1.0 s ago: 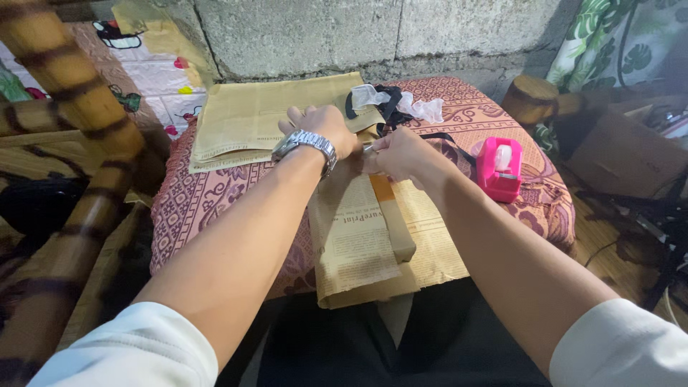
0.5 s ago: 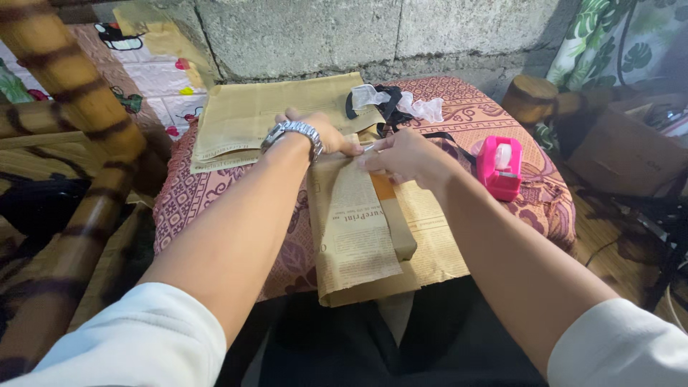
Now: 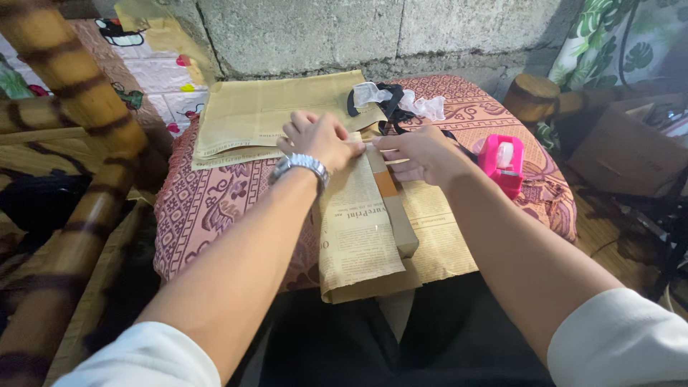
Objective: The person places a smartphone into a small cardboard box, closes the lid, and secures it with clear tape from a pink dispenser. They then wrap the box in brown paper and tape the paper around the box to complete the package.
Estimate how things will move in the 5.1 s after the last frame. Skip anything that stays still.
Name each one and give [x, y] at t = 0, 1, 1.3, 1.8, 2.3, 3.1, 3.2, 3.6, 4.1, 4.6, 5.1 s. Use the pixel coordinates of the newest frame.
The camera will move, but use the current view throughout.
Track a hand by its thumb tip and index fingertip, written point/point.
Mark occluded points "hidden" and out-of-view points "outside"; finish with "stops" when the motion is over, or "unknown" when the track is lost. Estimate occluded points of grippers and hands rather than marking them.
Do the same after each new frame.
printed brown wrapping paper: [374, 217] [373, 218] [373, 218] [372, 217] [375, 218] [370, 220] [372, 220] [364, 218] [358, 217] [360, 218] [365, 219]
strip of clear tape: [368, 146] [367, 149] [368, 149] [366, 150] [354, 154] [354, 154] [354, 154] [354, 154] [354, 154] [354, 154] hidden
left hand: [364, 149]/[342, 140] [355, 148]/[348, 147] [354, 148]/[348, 148] [353, 143]/[349, 144] [353, 143]/[328, 131] [352, 225]/[360, 218] [352, 222]/[361, 214] [349, 227]/[352, 208] [348, 232]/[351, 214] [347, 231]/[352, 215] [356, 227]/[357, 213]
right hand: [377, 143]/[380, 147] [378, 146]/[378, 147] [377, 147]/[376, 152] [376, 147]/[386, 147] [374, 139]/[389, 153] [469, 190]/[464, 185] [422, 211]/[421, 203] [382, 236]/[388, 224] [379, 220]/[387, 222] [380, 229]/[388, 217] [387, 223]/[392, 212]

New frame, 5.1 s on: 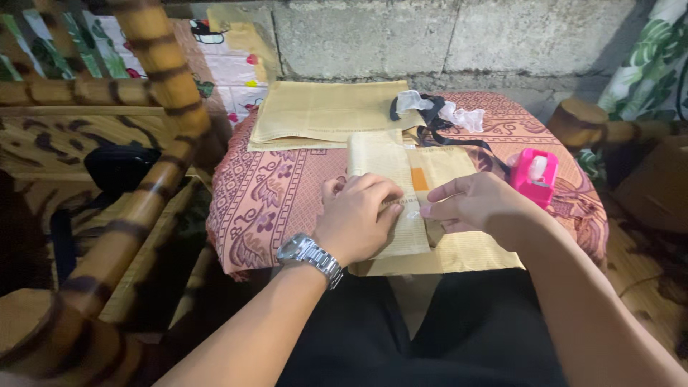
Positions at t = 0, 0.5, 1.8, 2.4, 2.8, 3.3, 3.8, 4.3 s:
strip of clear tape: [419, 212] [424, 214] [433, 216] [432, 217] [433, 219] [435, 219] [436, 221] [443, 222]
left hand: [398, 210]/[399, 199] [400, 212]/[400, 190] [424, 220]/[404, 173] [425, 220]/[399, 170] [424, 220]/[397, 170] [422, 220]/[396, 171] [422, 219]/[396, 170] [423, 213]/[398, 171]
right hand: [426, 213]/[430, 206] [431, 216]/[437, 207] [437, 217]/[452, 210] [434, 221]/[451, 219] [436, 221]/[455, 228] [448, 218]/[446, 226] [441, 218]/[444, 227] [459, 220]/[454, 230]

